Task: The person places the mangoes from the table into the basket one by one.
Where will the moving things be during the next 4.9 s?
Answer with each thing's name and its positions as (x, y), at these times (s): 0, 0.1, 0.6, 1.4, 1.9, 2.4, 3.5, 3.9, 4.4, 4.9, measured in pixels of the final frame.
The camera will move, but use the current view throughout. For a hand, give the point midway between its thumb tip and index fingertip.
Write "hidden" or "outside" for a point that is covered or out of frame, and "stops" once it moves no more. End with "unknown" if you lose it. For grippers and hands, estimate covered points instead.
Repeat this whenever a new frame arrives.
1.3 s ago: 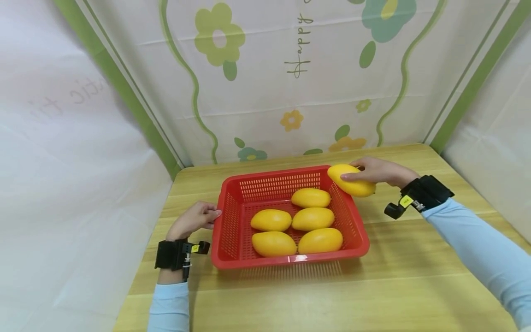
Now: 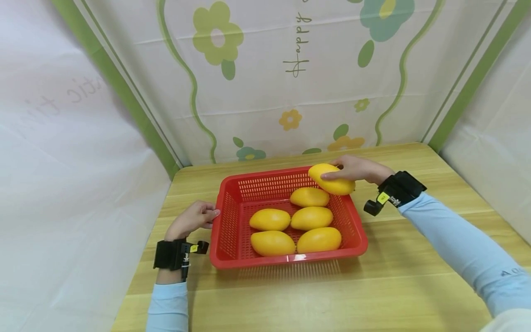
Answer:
yellow mango: (332, 180) (330, 180) (322, 182) (309, 186) (303, 188) (295, 189) (277, 195) (276, 197) (272, 201) (273, 201)
right hand: (325, 179) (323, 179) (314, 181) (305, 186) (296, 184) (290, 185) (269, 190) (267, 192) (264, 198) (266, 199)

